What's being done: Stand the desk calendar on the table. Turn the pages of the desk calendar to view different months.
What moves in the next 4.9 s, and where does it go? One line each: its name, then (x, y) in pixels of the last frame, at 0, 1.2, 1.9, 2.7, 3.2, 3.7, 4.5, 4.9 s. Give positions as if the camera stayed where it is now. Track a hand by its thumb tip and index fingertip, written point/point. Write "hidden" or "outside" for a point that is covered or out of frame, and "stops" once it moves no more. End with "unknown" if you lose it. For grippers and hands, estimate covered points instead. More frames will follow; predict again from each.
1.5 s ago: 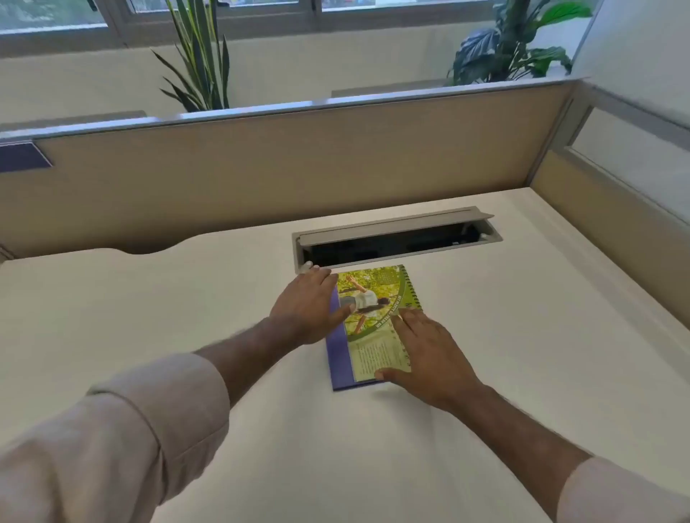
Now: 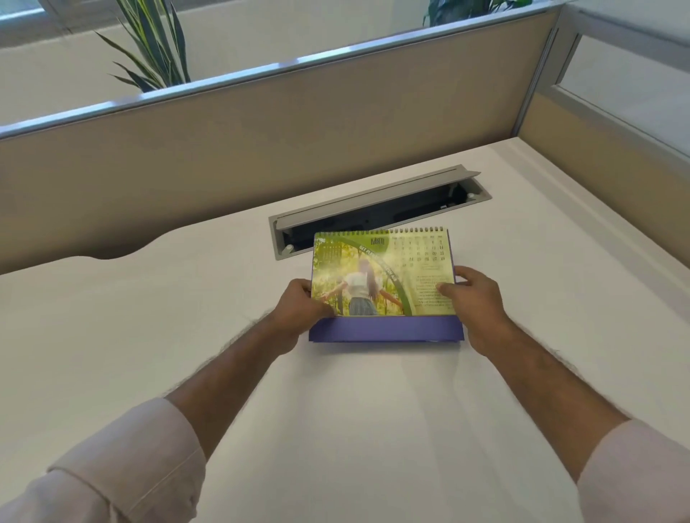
spiral-bound desk calendar: (384, 286) (390, 287) (389, 294) (387, 314) (385, 299) (387, 295) (388, 294) (389, 300)
left hand: (336, 313)/(325, 293) (333, 326)/(309, 300) (319, 319)/(318, 336) (261, 273)/(290, 270) (295, 238)/(308, 235) (301, 249)/(303, 246) (319, 312)/(298, 308) (318, 325)/(309, 322)
right hand: (442, 282)/(441, 269) (444, 318)/(453, 293) (458, 326)/(467, 339) (530, 278)/(493, 263) (479, 234)/(464, 229) (470, 251)/(469, 248) (454, 327)/(459, 342) (463, 337)/(482, 322)

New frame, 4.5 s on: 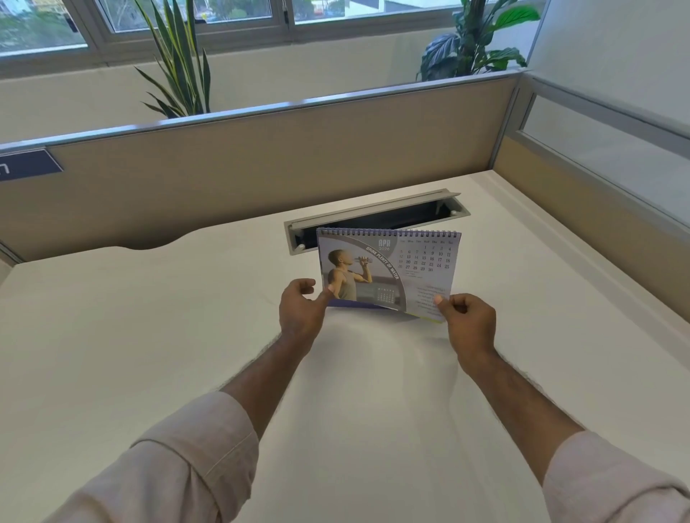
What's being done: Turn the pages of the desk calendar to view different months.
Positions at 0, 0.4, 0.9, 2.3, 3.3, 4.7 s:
left hand: (332, 284)/(313, 284) (331, 293)/(322, 295) (308, 274)/(316, 274) (314, 242)/(312, 246) (324, 289)/(323, 294) (323, 231)/(326, 226)
right hand: (437, 298)/(441, 309) (444, 303)/(458, 292) (453, 296)/(455, 306) (441, 248)/(449, 239) (444, 292)/(442, 301) (451, 240)/(450, 228)

